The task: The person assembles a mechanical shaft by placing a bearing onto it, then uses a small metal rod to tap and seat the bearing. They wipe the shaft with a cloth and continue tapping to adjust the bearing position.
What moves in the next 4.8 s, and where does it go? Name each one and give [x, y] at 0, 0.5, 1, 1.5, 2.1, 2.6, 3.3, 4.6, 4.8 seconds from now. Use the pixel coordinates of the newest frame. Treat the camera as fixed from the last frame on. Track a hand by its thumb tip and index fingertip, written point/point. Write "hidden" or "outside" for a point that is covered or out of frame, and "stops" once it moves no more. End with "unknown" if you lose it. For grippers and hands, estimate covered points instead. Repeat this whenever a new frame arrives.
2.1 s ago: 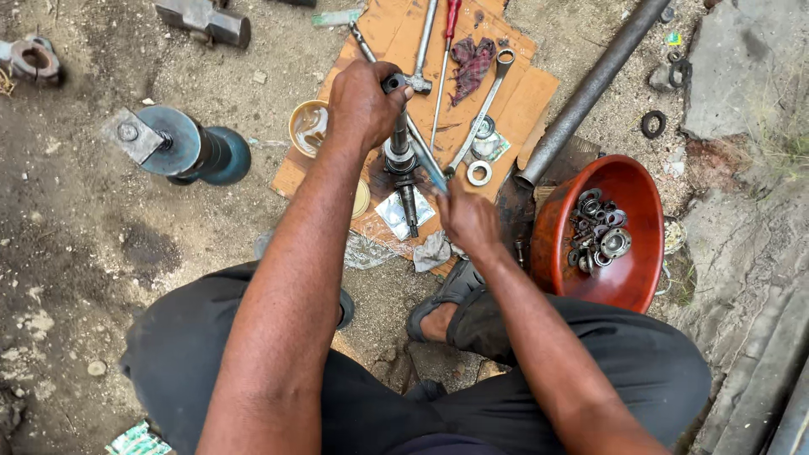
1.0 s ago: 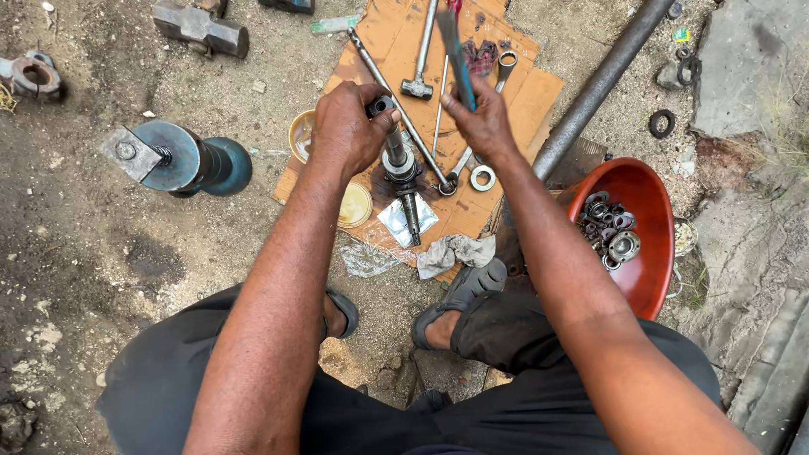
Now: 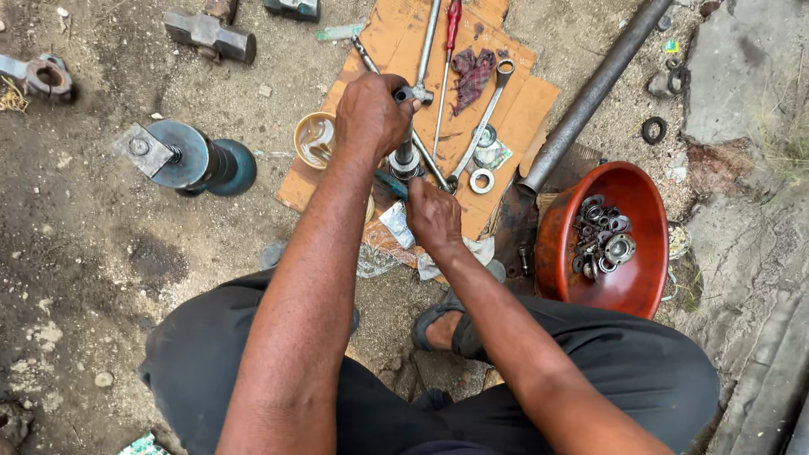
blue metal chisel rod: [396, 187] [419, 188] [429, 156] [402, 191] [410, 181] [456, 152] [400, 192] [438, 197] [445, 199]
left hand: [417, 102]/[403, 85] [421, 105]/[406, 88] [418, 107]/[403, 89] [426, 104]/[412, 86] [433, 101]/[419, 83] [426, 103]/[412, 84] [435, 88]/[422, 83] [436, 84]/[425, 77] [439, 88]/[427, 78]
right hand: [410, 191]/[417, 188] [435, 211]/[440, 197] [434, 175]/[444, 173] [432, 205]/[430, 199] [431, 193]/[428, 189] [447, 167]/[456, 163] [400, 212]/[416, 204] [446, 207]/[451, 214] [445, 212]/[457, 220]

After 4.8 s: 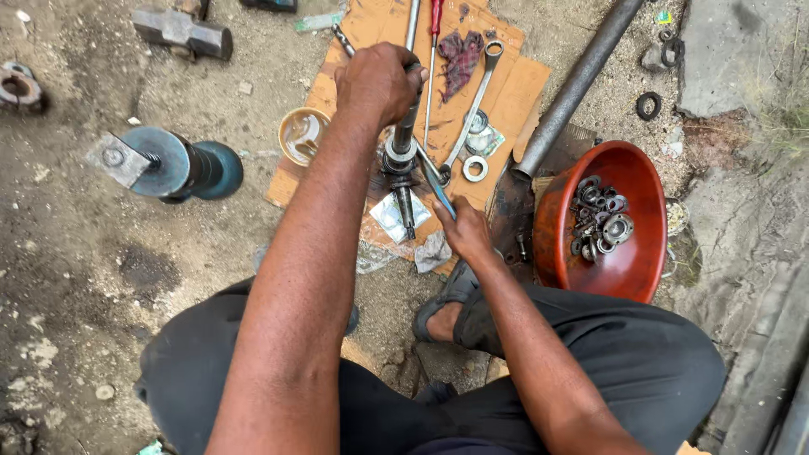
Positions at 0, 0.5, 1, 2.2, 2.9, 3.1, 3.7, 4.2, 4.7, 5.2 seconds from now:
blue metal chisel rod: [437, 190] [402, 195] [441, 115] [421, 128] [389, 158] [387, 171] [443, 140] [419, 150] [389, 159] [428, 132]
left hand: [424, 75]/[411, 65] [427, 73]/[413, 63] [422, 74]/[408, 65] [418, 72]/[405, 65] [420, 71]/[407, 63] [420, 75]/[407, 63] [415, 77]/[403, 65] [412, 79]/[400, 67] [411, 76]/[399, 66] [390, 85]/[381, 76]
right hand: [439, 203]/[451, 210] [405, 202]/[422, 202] [437, 133]/[442, 143] [431, 144]/[432, 159] [390, 176]/[408, 176] [386, 177]/[405, 186] [442, 162]/[450, 169] [414, 166]/[431, 171] [394, 172]/[413, 168] [445, 137]/[456, 134]

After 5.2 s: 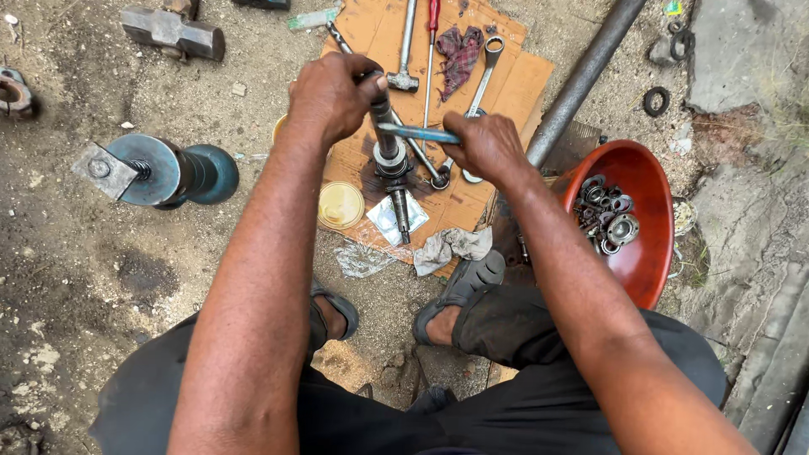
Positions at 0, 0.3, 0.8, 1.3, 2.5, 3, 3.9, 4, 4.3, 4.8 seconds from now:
blue metal chisel rod: [425, 134] [430, 99] [405, 145] [411, 138] [421, 173] [408, 140] [410, 149] [414, 152] [392, 182] [392, 164]
left hand: [384, 88]/[374, 78] [354, 87]/[345, 76] [354, 90]/[347, 80] [368, 88]/[359, 80] [391, 73]/[382, 65] [385, 81]/[374, 73] [395, 78]/[386, 71] [395, 75]/[386, 67] [409, 71]/[398, 65] [415, 67]/[402, 59]
right hand: [443, 139]/[454, 136] [431, 110]/[444, 111] [429, 146]/[427, 148] [436, 156]/[437, 152] [459, 179]/[454, 179] [420, 142]/[430, 131] [420, 157]/[430, 152] [417, 176]/[431, 168] [397, 205]/[415, 195] [395, 177]/[411, 173]

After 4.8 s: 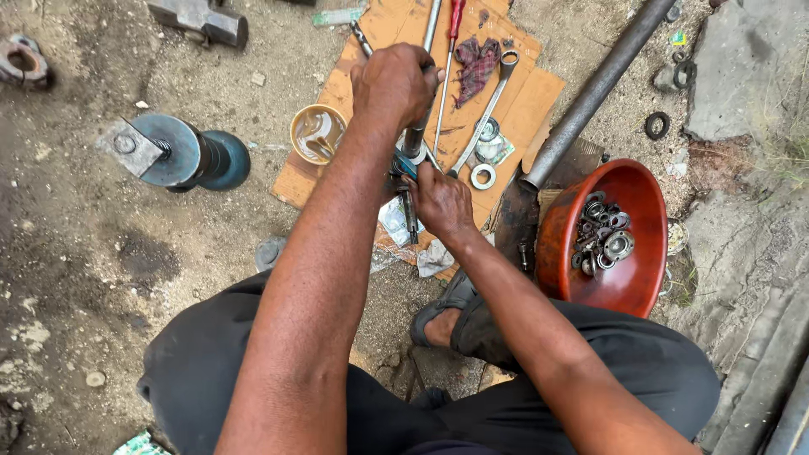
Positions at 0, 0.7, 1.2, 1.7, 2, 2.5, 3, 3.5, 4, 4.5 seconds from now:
steel spindle shaft with bearing: [412, 143] [409, 145] [413, 146] [433, 142] [432, 141] [416, 142] stops
blue metal chisel rod: [406, 166] [457, 124] [404, 181] [425, 167] [423, 163] [489, 120] [452, 118] [494, 106] [458, 126] [421, 195]
left hand: [441, 73]/[428, 64] [424, 77]/[413, 69] [443, 75]/[426, 71] [476, 74]/[465, 46] [468, 70]/[460, 46] [447, 80]/[425, 66] [440, 80]/[412, 67] [443, 78]/[422, 68] [445, 72]/[423, 61] [456, 67]/[433, 54]
right hand: [408, 179]/[424, 175] [441, 136]/[451, 137] [405, 200]/[417, 187] [413, 170]/[431, 172] [415, 175]/[431, 174] [476, 141]/[492, 147] [445, 138]/[459, 138] [472, 131]/[467, 151] [434, 158]/[448, 164] [419, 215]/[437, 209]

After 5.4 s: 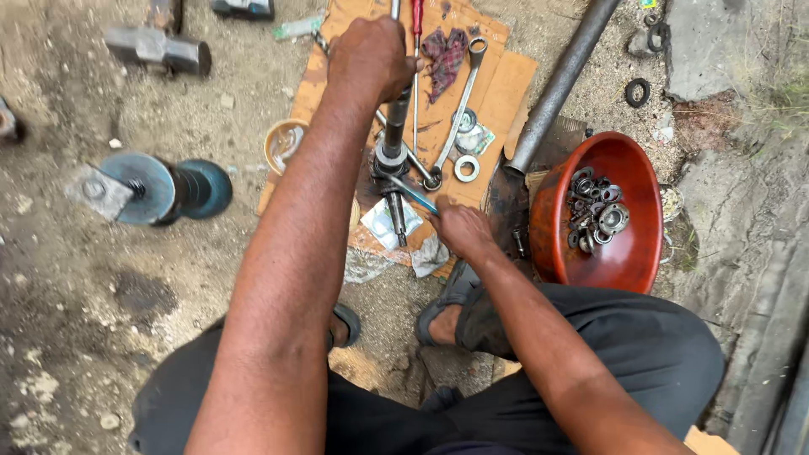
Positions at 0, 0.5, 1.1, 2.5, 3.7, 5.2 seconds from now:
steel spindle shaft with bearing: [392, 144] [393, 144] [391, 146] [388, 145] [391, 154] [345, 150]
blue metal chisel rod: [416, 196] hidden hidden [435, 201] stops
left hand: [424, 62]/[395, 47] [417, 68]/[392, 59] [412, 75]/[390, 65] [404, 79]/[385, 73] [383, 71]/[371, 67] [251, 71]/[252, 62]
right hand: [429, 215]/[444, 205] [399, 182]/[427, 145] [378, 177]/[385, 139] [367, 174]/[374, 140] [505, 103]/[505, 90] [569, 189]/[589, 120]

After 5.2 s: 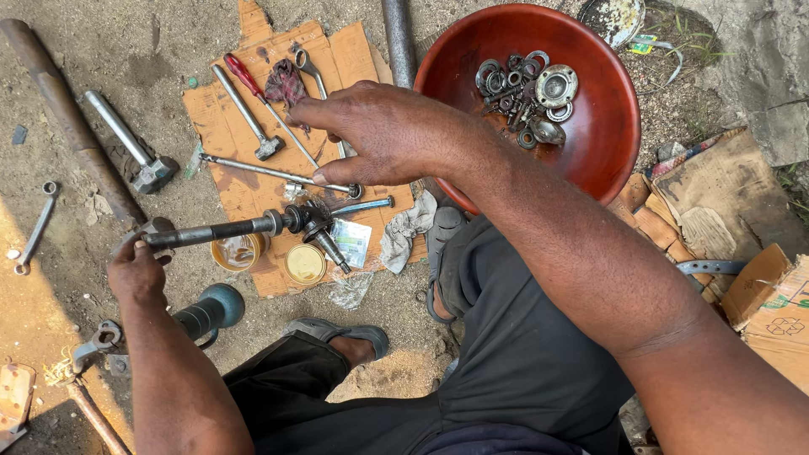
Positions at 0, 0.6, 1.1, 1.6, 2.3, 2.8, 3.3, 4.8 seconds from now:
steel spindle shaft with bearing: [259, 225] [283, 206] [273, 206] [265, 206] [267, 209] [255, 214] [258, 211] [270, 215]
grey-white cloth rag: [407, 230] [407, 230] [407, 230] [408, 232] [286, 151] [194, 175] [171, 150] outside
left hand: [140, 239]/[145, 229] [204, 158]/[194, 153] [210, 161]/[196, 158] [211, 157]/[205, 152] [221, 157]/[219, 151] [171, 157]/[213, 148] [192, 177]/[147, 152] outside
right hand: [321, 180]/[292, 114] [317, 152]/[297, 87] [347, 167]/[333, 124] [401, 259]/[391, 232] [299, 146]/[289, 130] [205, 170]/[199, 167] [201, 134]/[204, 144] [200, 139]/[210, 140]

